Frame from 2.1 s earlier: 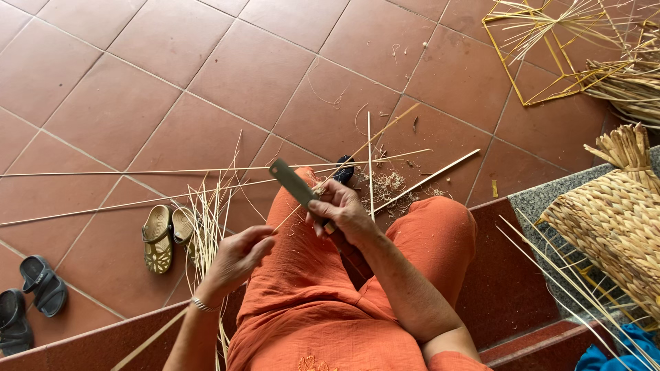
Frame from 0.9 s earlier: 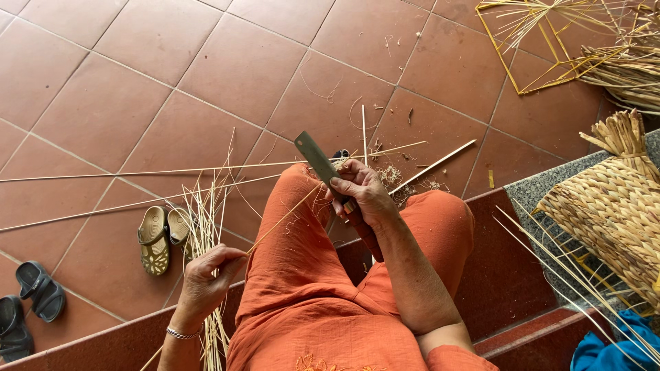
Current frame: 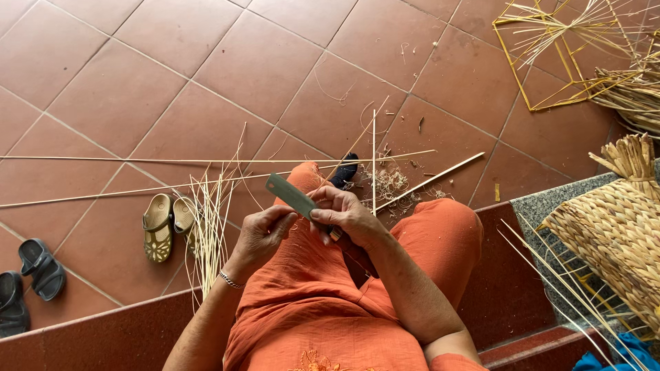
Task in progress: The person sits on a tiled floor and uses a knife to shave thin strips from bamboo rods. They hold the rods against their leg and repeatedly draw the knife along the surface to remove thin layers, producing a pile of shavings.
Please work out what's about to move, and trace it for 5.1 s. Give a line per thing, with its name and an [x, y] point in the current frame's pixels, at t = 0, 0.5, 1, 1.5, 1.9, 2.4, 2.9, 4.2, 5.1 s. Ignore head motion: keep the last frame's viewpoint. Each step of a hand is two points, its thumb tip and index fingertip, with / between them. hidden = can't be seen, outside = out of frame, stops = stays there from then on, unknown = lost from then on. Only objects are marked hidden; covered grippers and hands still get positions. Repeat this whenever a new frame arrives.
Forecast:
cleaver knife with wooden handle: [318, 214] [328, 211] [330, 207] [343, 195] [344, 194] [331, 203] [348, 192] [378, 189] [420, 182]
thin shaved bamboo strip: [294, 212] [303, 206] [306, 205] [289, 218] [282, 225] [266, 248] [266, 248] [276, 245] hidden
left hand: [293, 219]/[297, 214] [279, 231]/[285, 227] [274, 238]/[282, 233] [248, 255]/[256, 249] [251, 256]/[258, 247] [274, 249]/[281, 243] [257, 261]/[264, 253] [238, 281]/[245, 273] [260, 238]/[234, 211]
right hand: [314, 210]/[306, 196] [323, 202]/[319, 192] [324, 198]/[325, 192] [340, 183]/[342, 179] [339, 185]/[342, 180] [327, 196]/[328, 191] [347, 182]/[351, 174] [378, 170]/[367, 158] [422, 156]/[415, 143]

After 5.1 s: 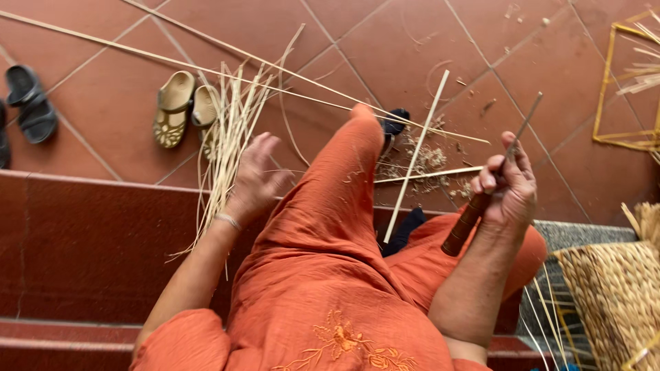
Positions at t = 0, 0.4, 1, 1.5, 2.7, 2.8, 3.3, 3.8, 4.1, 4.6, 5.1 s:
cleaver knife with wooden handle: [495, 177] [513, 196] [546, 261] [562, 259] [537, 237] [535, 239] [554, 233] [509, 178] [497, 166] [499, 180] [541, 220]
flat bamboo stick: [417, 156] [417, 156] [417, 156] [423, 138] [406, 93] [397, 90] [280, 73] [232, 178] [241, 180] [235, 184] [246, 144]
left hand: [299, 168]/[280, 127] [353, 179]/[365, 162] [366, 97]/[380, 92] [413, 186]/[415, 177] [402, 84]/[408, 75] [357, 67]/[366, 68] [204, 131]/[220, 123] [187, 235]/[203, 220] [201, 237]/[224, 225] [199, 234]/[208, 226] [194, 198]/[204, 188]
right hand: [515, 152]/[512, 133] [535, 182]/[538, 159] [589, 251]/[598, 227] [585, 255]/[584, 231] [598, 227]/[571, 191] [599, 232]/[575, 196] [610, 218]/[577, 194] [545, 133]/[505, 129] [530, 120]/[487, 123] [541, 129]/[500, 130] [600, 189]/[564, 166]

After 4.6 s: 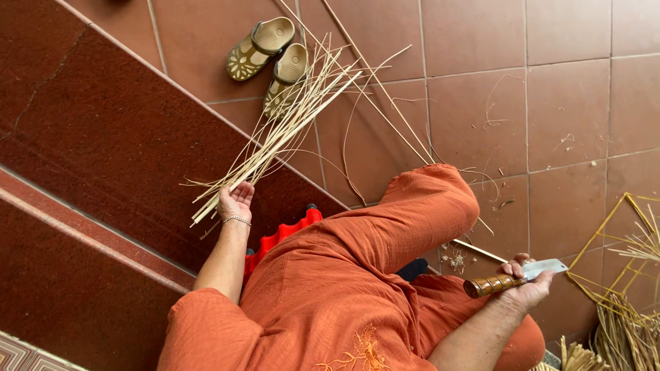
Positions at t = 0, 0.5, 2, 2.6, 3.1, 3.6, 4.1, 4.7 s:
cleaver knife with wooden handle: [519, 277] [539, 329] outside outside outside outside outside outside
flat bamboo stick: [278, 146] [317, 120] [483, 192] [530, 356] [476, 329] [486, 342] [499, 358] outside
flat bamboo stick: [476, 249] [476, 249] [476, 249] [476, 249] [476, 249] [492, 234] [527, 244] [564, 313]
left hand: [223, 174]/[235, 171] [244, 140]/[257, 136] [364, 80]/[379, 101] [492, 221]/[492, 217] [422, 208]/[423, 204] [426, 211]/[427, 208] [479, 210]/[476, 209] [473, 196]/[464, 201]
right hand: [578, 256]/[544, 238] [603, 331]/[583, 298] outside/[566, 369] outside outside unknown

